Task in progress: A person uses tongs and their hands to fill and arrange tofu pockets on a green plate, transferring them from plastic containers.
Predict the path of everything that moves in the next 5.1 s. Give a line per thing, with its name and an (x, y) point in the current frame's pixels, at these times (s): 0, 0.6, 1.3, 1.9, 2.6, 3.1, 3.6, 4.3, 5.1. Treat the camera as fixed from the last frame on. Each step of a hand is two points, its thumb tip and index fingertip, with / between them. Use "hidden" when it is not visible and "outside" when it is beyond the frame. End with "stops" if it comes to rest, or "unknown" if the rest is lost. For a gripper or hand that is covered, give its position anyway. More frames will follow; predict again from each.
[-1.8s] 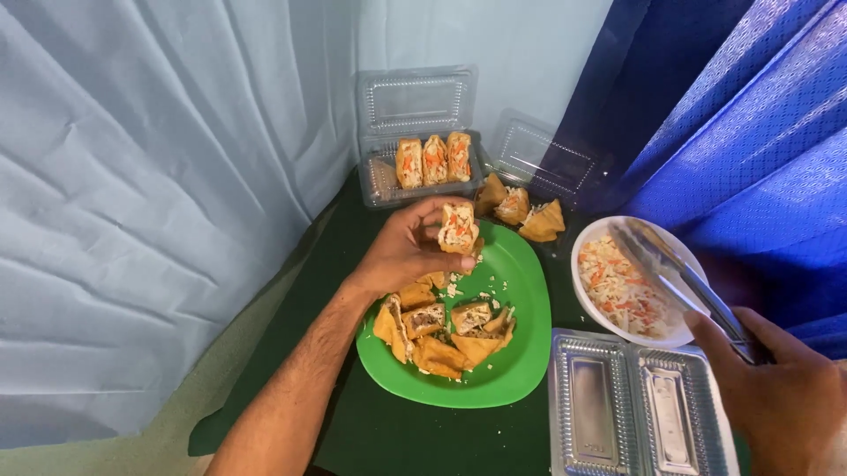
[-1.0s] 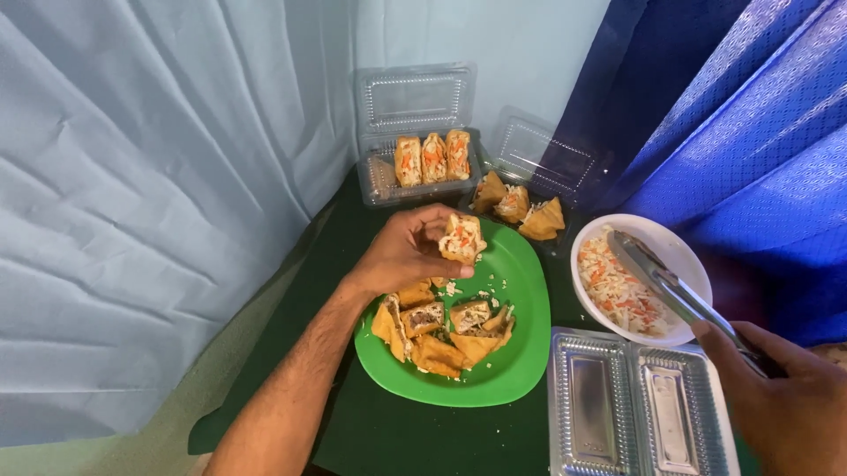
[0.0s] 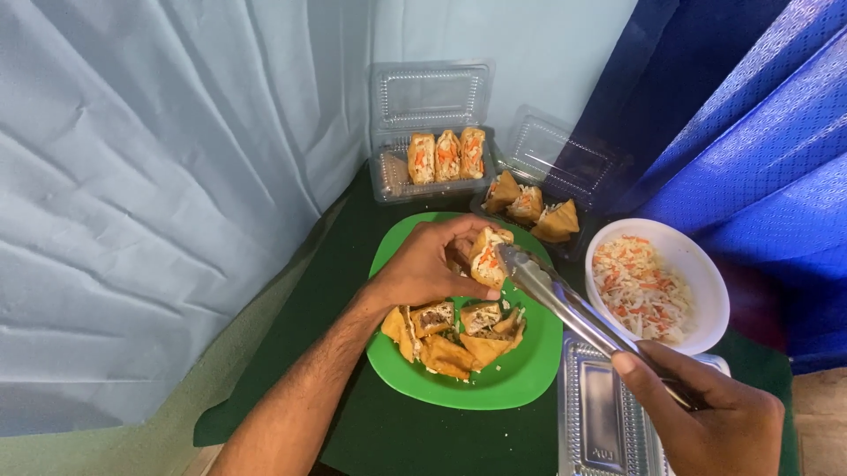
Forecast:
metal tongs: (586, 319) (610, 310) (590, 306) (677, 293) (648, 301) (578, 313) (577, 313) (561, 282) (543, 261)
slaw-stuffed fried tofu pocket: (490, 257) (489, 249) (485, 242) (482, 237) (487, 246) (487, 246) (486, 244) (469, 227) (455, 215)
left hand: (496, 297)/(504, 236) (495, 292)/(499, 232) (491, 284)/(491, 231) (490, 278)/(490, 223) (492, 287)/(495, 225) (493, 280)/(496, 220) (492, 282)/(493, 219) (482, 262)/(476, 203) (473, 248)/(461, 192)
right hand: (622, 362)/(644, 344) (652, 356)/(678, 337) (650, 355)/(655, 336) (722, 331)/(729, 339) (683, 341)/(700, 334) (599, 348)/(625, 342) (597, 345)/(628, 336) (588, 322)/(615, 302) (568, 306)/(593, 275)

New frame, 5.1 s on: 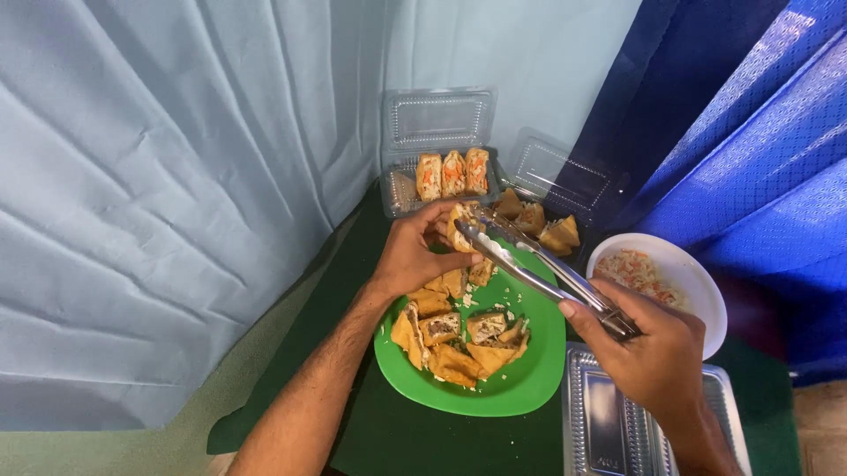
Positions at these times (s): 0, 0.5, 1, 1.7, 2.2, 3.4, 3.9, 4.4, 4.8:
metal tongs: (545, 271) (535, 269) (538, 270) (537, 273) (544, 271) (566, 280) (566, 280) (574, 273) (586, 261)
right hand: (569, 313)/(593, 285) (563, 316)/(578, 280) (564, 311)/(582, 283) (567, 319)/(582, 288) (572, 313)/(594, 278) (590, 317)/(613, 290) (585, 319)/(608, 292) (604, 307)/(618, 276) (621, 293)/(637, 267)

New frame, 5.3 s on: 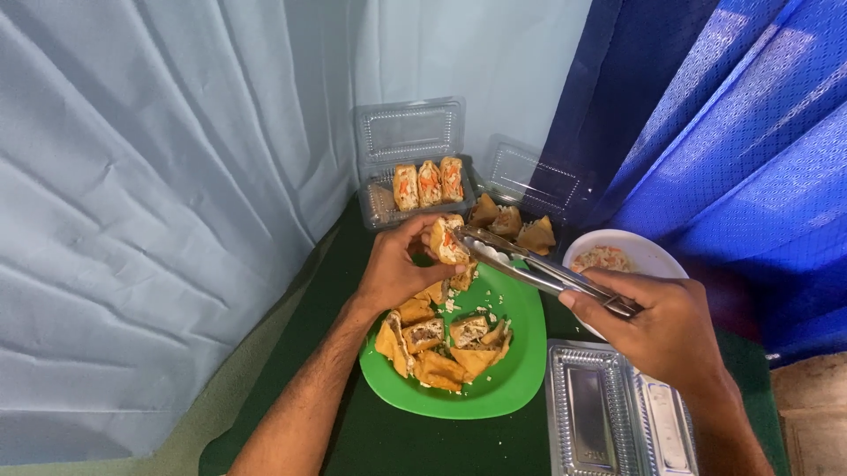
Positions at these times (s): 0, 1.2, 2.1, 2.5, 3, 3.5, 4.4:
metal tongs: (543, 271) (549, 270) (542, 274) (538, 274) (540, 273) (549, 271) (511, 204)
slaw-stuffed fried tofu pocket: (449, 239) (448, 239) (447, 238) (446, 237) (447, 238) (448, 238) (419, 191)
left hand: (462, 271)/(452, 219) (462, 271)/(452, 217) (461, 268)/(449, 216) (460, 268)/(450, 218) (461, 268)/(449, 218) (461, 267)/(450, 216) (437, 224)/(413, 182)
right hand: (571, 305)/(584, 274) (578, 303)/(593, 273) (564, 308)/(581, 277) (561, 308)/(580, 278) (565, 307)/(579, 279) (576, 305)/(593, 272) (530, 225)/(546, 214)

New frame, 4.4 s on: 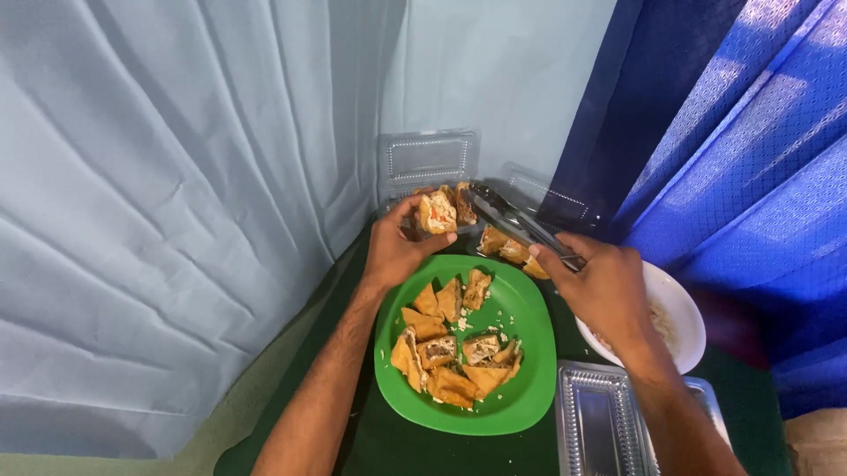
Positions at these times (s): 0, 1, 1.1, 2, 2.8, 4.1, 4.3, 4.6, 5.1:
metal tongs: (524, 227) (585, 311) (598, 333) (575, 301) (541, 270) stops
slaw-stuffed fried tofu pocket: (437, 213) (472, 261) (481, 269) (470, 239) (453, 242) stops
left hand: (452, 244)/(430, 204) (484, 293)/(476, 242) (491, 303)/(483, 252) (482, 270)/(466, 221) (468, 265)/(447, 222) stops
right hand: (541, 248)/(557, 238) (620, 355)/(631, 326) (631, 377)/(650, 352) (604, 346)/(620, 314) (561, 298)/(571, 285) (561, 308)/(576, 292) (564, 305)/(579, 290) (558, 306)/(573, 293) (565, 303)/(578, 288)

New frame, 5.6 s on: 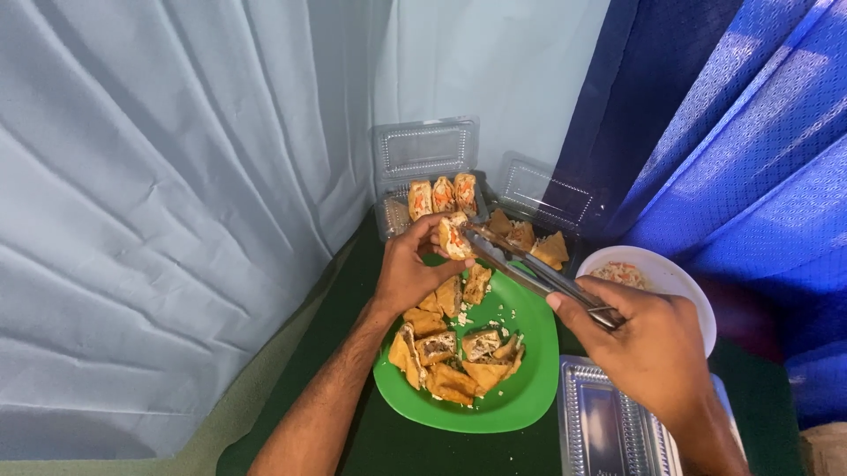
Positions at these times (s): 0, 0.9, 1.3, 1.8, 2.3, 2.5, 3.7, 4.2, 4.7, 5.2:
metal tongs: (539, 274) (537, 271) (537, 271) (536, 273) (543, 272) (555, 273) (560, 281) (554, 287) (558, 289) (570, 280)
right hand: (559, 304)/(575, 287) (557, 301)/(571, 288) (558, 302)/(572, 287) (557, 304)/(573, 286) (565, 303)/(582, 283) (576, 307)/(589, 286) (588, 313)/(605, 291) (583, 320)/(597, 293) (586, 320)/(603, 298) (599, 313)/(614, 289)

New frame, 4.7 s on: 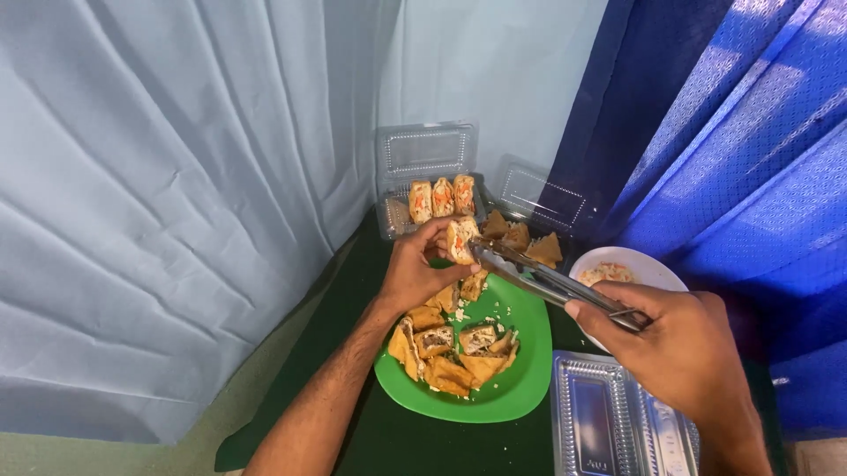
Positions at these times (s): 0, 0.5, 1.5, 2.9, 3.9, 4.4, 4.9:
metal tongs: (552, 283) (564, 274) (556, 272) (548, 275) (534, 275) (556, 232) (559, 233)
slaw-stuffed fried tofu pocket: (462, 241) (463, 242) (463, 241) (457, 239) (456, 241) (419, 209) (395, 198)
left hand: (478, 269)/(466, 219) (477, 269)/(466, 218) (478, 268)/(464, 217) (475, 266)/(466, 206) (476, 266)/(467, 207) (440, 234)/(416, 187) (419, 220)/(389, 183)
right hand: (578, 312)/(594, 292) (590, 304)/(605, 282) (585, 302)/(600, 279) (573, 305)/(586, 281) (555, 301)/(567, 285) (573, 258)/(590, 247) (578, 259)/(592, 249)

